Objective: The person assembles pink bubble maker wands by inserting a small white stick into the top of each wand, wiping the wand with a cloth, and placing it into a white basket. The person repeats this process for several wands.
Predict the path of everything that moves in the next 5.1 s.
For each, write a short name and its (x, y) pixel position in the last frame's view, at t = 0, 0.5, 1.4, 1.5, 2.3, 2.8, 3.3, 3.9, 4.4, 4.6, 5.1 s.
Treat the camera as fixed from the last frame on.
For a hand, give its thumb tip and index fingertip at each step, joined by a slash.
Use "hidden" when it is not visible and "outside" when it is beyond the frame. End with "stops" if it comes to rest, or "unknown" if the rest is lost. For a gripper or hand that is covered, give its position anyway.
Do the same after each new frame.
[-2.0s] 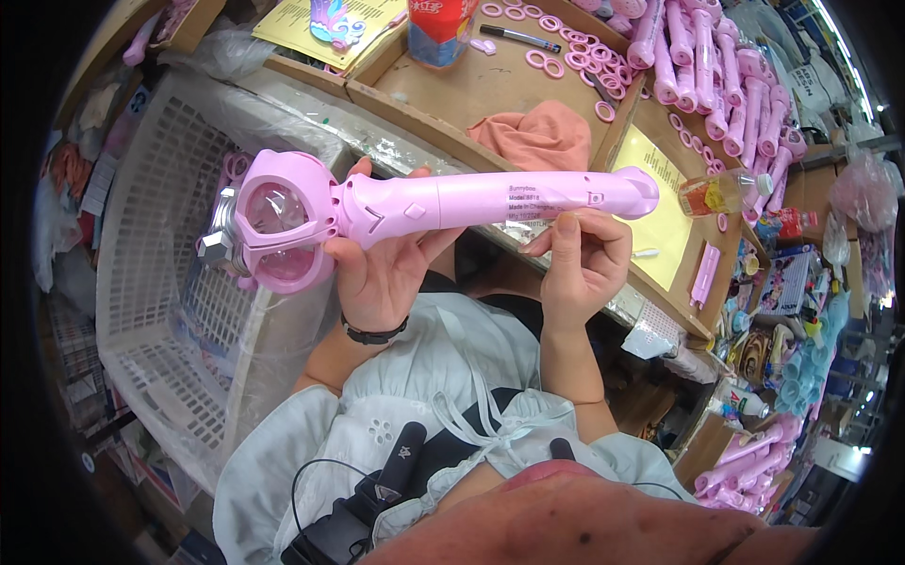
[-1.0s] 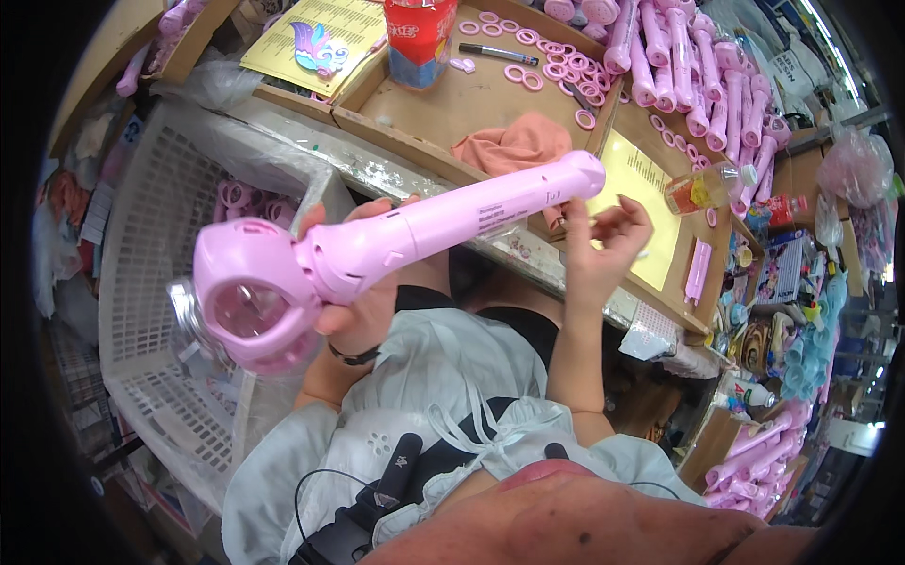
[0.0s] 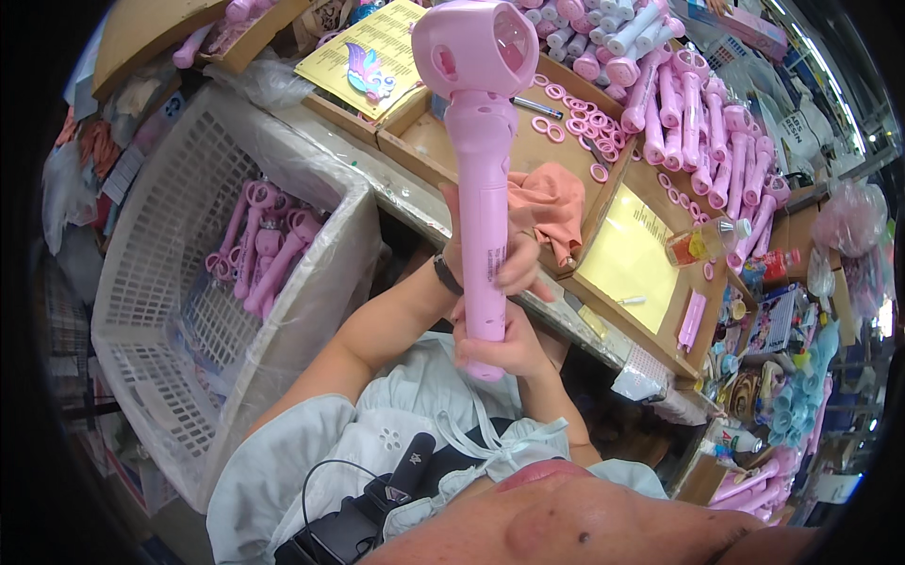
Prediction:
pink bubble wand with silver crown: (482, 177) (472, 164) (631, 133) (688, 92) (692, 107) hidden hidden hidden hidden hidden hidden
pink bubble wand with silver crown: (283, 260) (283, 260) (283, 260) (283, 260) (282, 247) (290, 261) (202, 208) (535, 212) (568, 222) (576, 219) (567, 189)
orange cloth: (549, 206) (549, 206) (549, 206) (549, 206) (549, 206) (519, 200) (538, 181) (503, 197) (547, 190) (558, 190) (487, 254)
left hand: (442, 176)/(560, 205) (503, 221)/(498, 183) (450, 178)/(465, 161) (442, 229)/(455, 220) (273, 275)/(266, 274) (272, 306)/(260, 295) (236, 318)/(223, 290) (484, 304)/(481, 241) (481, 328)/(501, 277) (480, 296)/(489, 254) (434, 242)/(454, 214)
right hand: (460, 343)/(458, 309) (465, 306)/(489, 277) (594, 240)/(595, 221) (662, 141)/(660, 145) (698, 141)/(713, 136) (535, 201)/(534, 189) (562, 135)/(564, 130) (541, 180)/(544, 172) (611, 183)/(608, 175) (619, 174)/(611, 174) (454, 283)/(491, 242)

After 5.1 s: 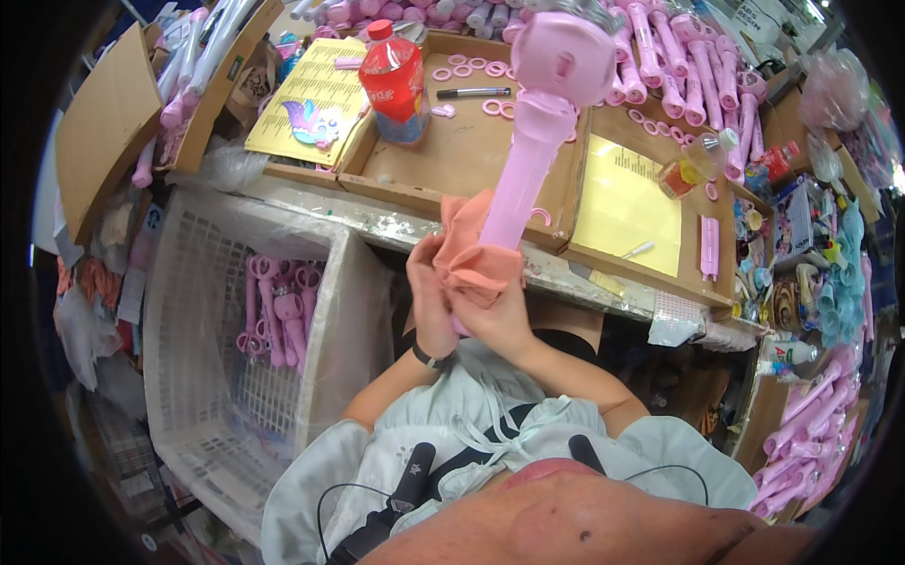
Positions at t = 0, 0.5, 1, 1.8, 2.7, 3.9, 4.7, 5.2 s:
pink bubble wand with silver crown: (525, 169) (375, 234) (450, 270) (467, 272) (462, 288) (465, 312) (430, 295) (437, 223)
orange cloth: (474, 257) (499, 339) (515, 212) (517, 238) (524, 283) (568, 236) (550, 150) (513, 183)
left hand: (419, 264)/(431, 230) (290, 224)/(363, 158) (473, 260)/(456, 213) (480, 282)/(440, 236) (461, 276)/(445, 218) (414, 259)/(487, 268) (414, 250)/(457, 290) (392, 199)/(415, 176)
right hand: (451, 295)/(475, 244) (494, 329)/(478, 308) (451, 263)/(446, 219) (484, 253)/(517, 206) (517, 269)/(509, 233) (546, 242)/(518, 218) (530, 173)/(545, 148) (467, 322)/(466, 290)

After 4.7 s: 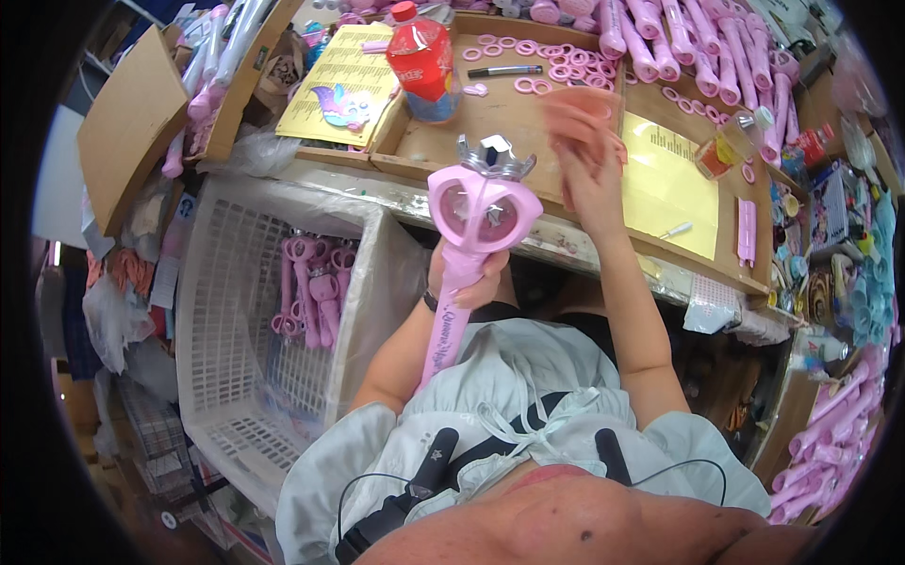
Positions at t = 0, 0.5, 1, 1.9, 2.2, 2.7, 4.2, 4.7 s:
pink bubble wand with silver crown: (461, 271) (472, 200) (494, 222) (493, 236) (494, 220) (480, 220) (443, 236) (415, 245)
orange cloth: (583, 124) (542, 157) stops
left hand: (446, 227)/(490, 267) (423, 176)/(447, 154) (498, 218)/(496, 187) (441, 171)/(418, 141) (403, 167)/(401, 148) (439, 179)/(398, 158) (371, 191)/(385, 159) (327, 213)/(402, 153)
right hand: (563, 149)/(579, 124) (502, 301)/(501, 269) (503, 313)/(512, 289) (542, 335)/(514, 328) (517, 320)/(516, 290) (525, 302)/(538, 264) (498, 338)/(506, 280) (612, 262)/(611, 239)

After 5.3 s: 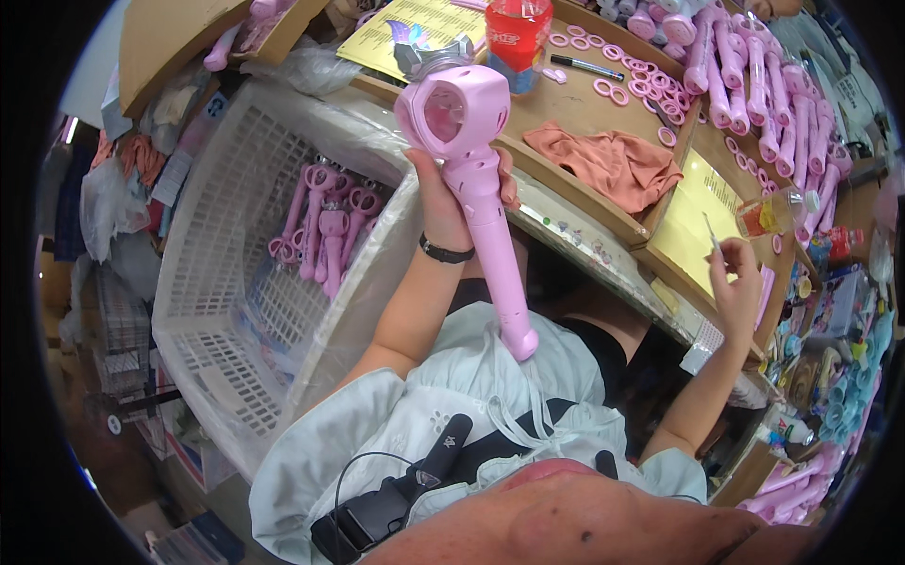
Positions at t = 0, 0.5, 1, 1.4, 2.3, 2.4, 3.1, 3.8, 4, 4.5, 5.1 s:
pink bubble wand with silver crown: (482, 209) (499, 208) (502, 208) (499, 204) (495, 220) (497, 224) (538, 242) (542, 232) (545, 238) (552, 255) (410, 115)
small white-handled metal tool: (714, 240) (578, 216) (551, 182) (555, 182) (553, 217) (551, 222) hidden hidden hidden hidden (572, 146)
left hand: (403, 153)/(497, 128) (429, 160)/(509, 153) (413, 154)/(503, 137) (439, 162)/(480, 133) (483, 218)/(469, 159) (489, 225)/(471, 158) (519, 303)/(505, 175) (524, 287)/(515, 174) (528, 292)/(520, 186) (532, 311)/(526, 199) (519, 221)/(413, 46)
right hand: (711, 256)/(716, 250) (576, 221)/(587, 212) (573, 206)/(574, 192) (577, 206)/(583, 207) (567, 224)/(566, 224) (563, 229)/(559, 231) (570, 249)/(566, 269) (549, 259)/(552, 268) (550, 269)/(550, 272) (563, 274)/(579, 293) (559, 169)/(487, 202)

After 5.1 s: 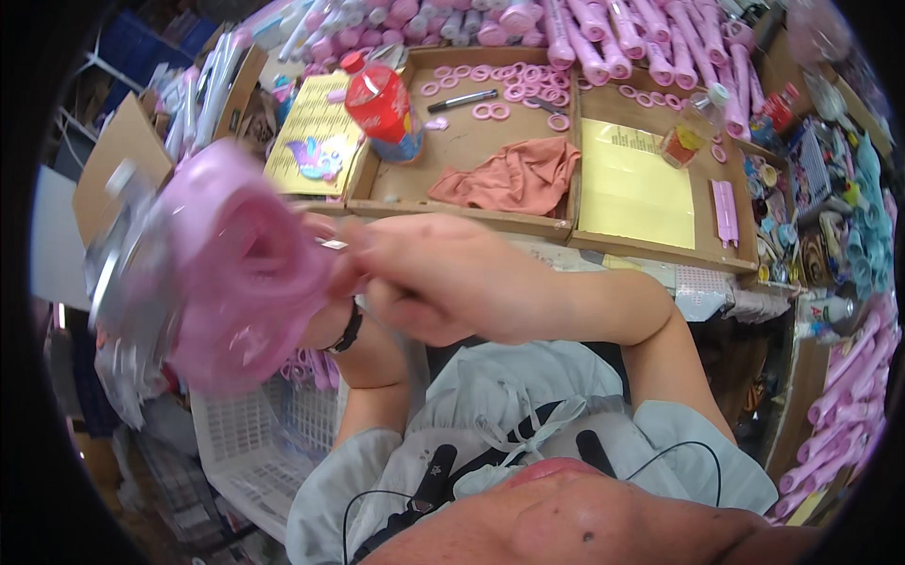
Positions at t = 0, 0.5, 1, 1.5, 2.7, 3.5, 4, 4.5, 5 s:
pink bubble wand with silver crown: (269, 261) (471, 265) (489, 279) (482, 281) stops
small white-handled metal tool: (334, 244) (500, 290) (511, 317) (512, 320) (521, 336) (525, 332) stops
left hand: (368, 295)/(257, 210) (431, 275)/(492, 268) (463, 300)/(513, 301) (466, 307)/(507, 307) (460, 320)/(506, 307) (463, 314)/(507, 307) (445, 314)/(503, 301) stops
right hand: (370, 248)/(348, 290) (514, 301)/(504, 288) (525, 312)/(537, 339) (516, 322)/(519, 331) (525, 347)/(531, 328) (529, 342)/(533, 322) (537, 329)/(538, 300) (535, 331)/(537, 300) (532, 326)/(540, 291)

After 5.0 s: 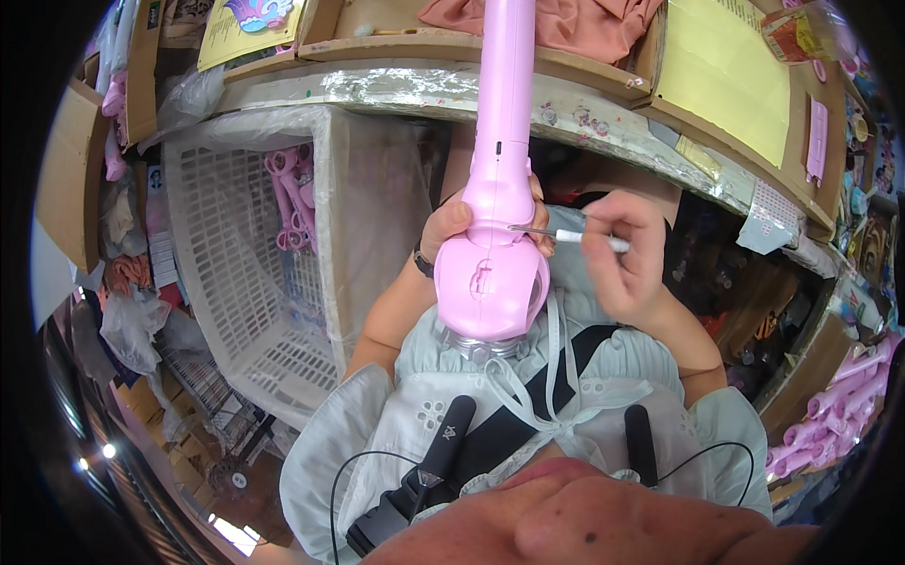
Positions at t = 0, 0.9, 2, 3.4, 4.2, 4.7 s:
pink bubble wand with silver crown: (502, 158) (498, 157) (517, 128) (486, 101) (482, 111) (418, 120)
small white-handled metal tool: (566, 236) (567, 232) hidden (737, 243) (634, 135) (747, 59)
left hand: (439, 208)/(533, 183) (448, 205)/(537, 188) (514, 225)/(513, 133) (427, 172)/(514, 125) (446, 165)/(467, 48) (442, 107)/(408, 61)
right hand: (576, 238)/(595, 185) (579, 243)/(582, 206) (572, 121)/(534, 102) (746, 273)/(742, 254) (581, 191)/(614, 145) (731, 94)/(733, 69)

